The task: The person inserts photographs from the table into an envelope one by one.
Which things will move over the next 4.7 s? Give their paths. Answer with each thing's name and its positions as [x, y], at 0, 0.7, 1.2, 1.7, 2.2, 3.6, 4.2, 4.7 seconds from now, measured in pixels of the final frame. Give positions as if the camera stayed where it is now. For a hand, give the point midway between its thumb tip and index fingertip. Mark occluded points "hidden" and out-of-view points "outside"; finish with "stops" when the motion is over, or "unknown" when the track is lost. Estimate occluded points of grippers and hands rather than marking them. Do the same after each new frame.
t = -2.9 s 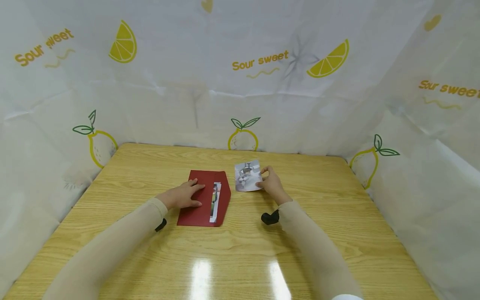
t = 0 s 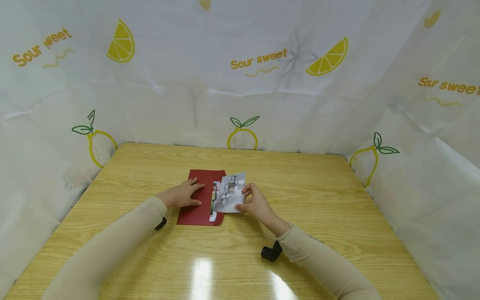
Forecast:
gray and white photograph: [230, 193] [228, 198] [226, 200] [226, 201] [225, 200] [220, 197] stops
right hand: [244, 201] [241, 205] [241, 205] [244, 200] [241, 199] [231, 195] [231, 197] [228, 199]

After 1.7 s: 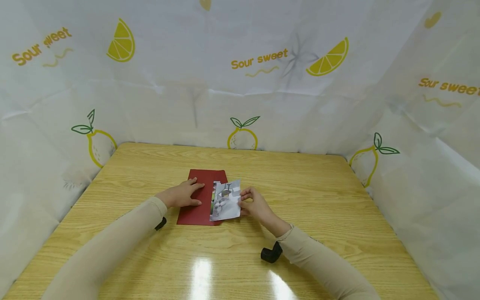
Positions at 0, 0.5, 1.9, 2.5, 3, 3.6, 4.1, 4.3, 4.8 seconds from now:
gray and white photograph: [227, 201] [225, 200] [220, 197] [220, 199] [219, 198] stops
right hand: [244, 200] [241, 199] [231, 195] [231, 197] [228, 199] [224, 200] stops

